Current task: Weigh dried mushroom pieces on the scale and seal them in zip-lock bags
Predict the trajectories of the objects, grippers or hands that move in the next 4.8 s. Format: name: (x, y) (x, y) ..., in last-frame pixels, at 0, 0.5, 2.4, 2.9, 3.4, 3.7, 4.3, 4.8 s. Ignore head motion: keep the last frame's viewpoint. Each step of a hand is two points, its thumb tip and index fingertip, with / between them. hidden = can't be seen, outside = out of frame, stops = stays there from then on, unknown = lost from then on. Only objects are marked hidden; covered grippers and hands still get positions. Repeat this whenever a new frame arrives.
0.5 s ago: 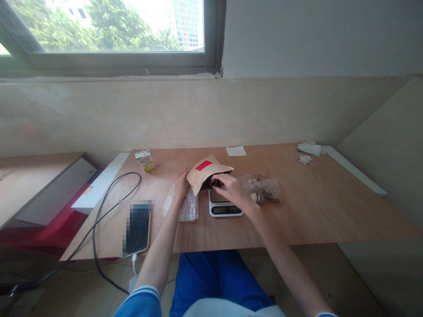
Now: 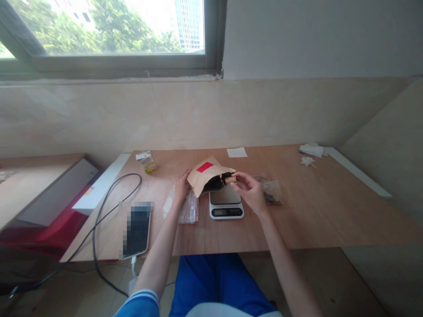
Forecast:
kraft paper pouch with red label: (208, 174) (205, 168) (210, 175) (208, 175) (208, 174) (208, 173) (206, 166) (206, 166)
bunch of orange-brown and dark dried mushroom pieces: (229, 180) (226, 184) hidden hidden (223, 191) stops
bunch of dark dried mushroom pieces: hidden hidden hidden hidden (210, 185) (217, 183) (240, 186) (236, 189)

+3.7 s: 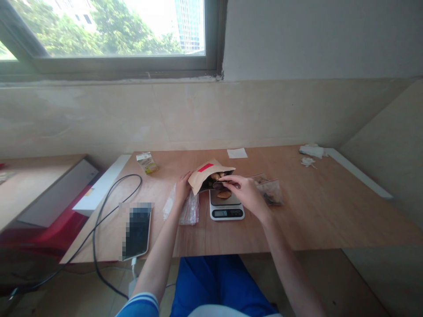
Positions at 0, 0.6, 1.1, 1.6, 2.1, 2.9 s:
kraft paper pouch with red label: (209, 174) (207, 167) (207, 167) (207, 166) (206, 166) (197, 156)
bunch of dark dried mushroom pieces: (218, 184) (241, 187) (237, 191) stops
pale dried mushroom piece: hidden hidden hidden (238, 183) (245, 183) (238, 195)
right hand: (226, 183)/(218, 180) (244, 187)/(242, 183) (237, 188)/(234, 185) (237, 182)/(236, 180) (245, 182)/(244, 180) (230, 197)/(234, 191)

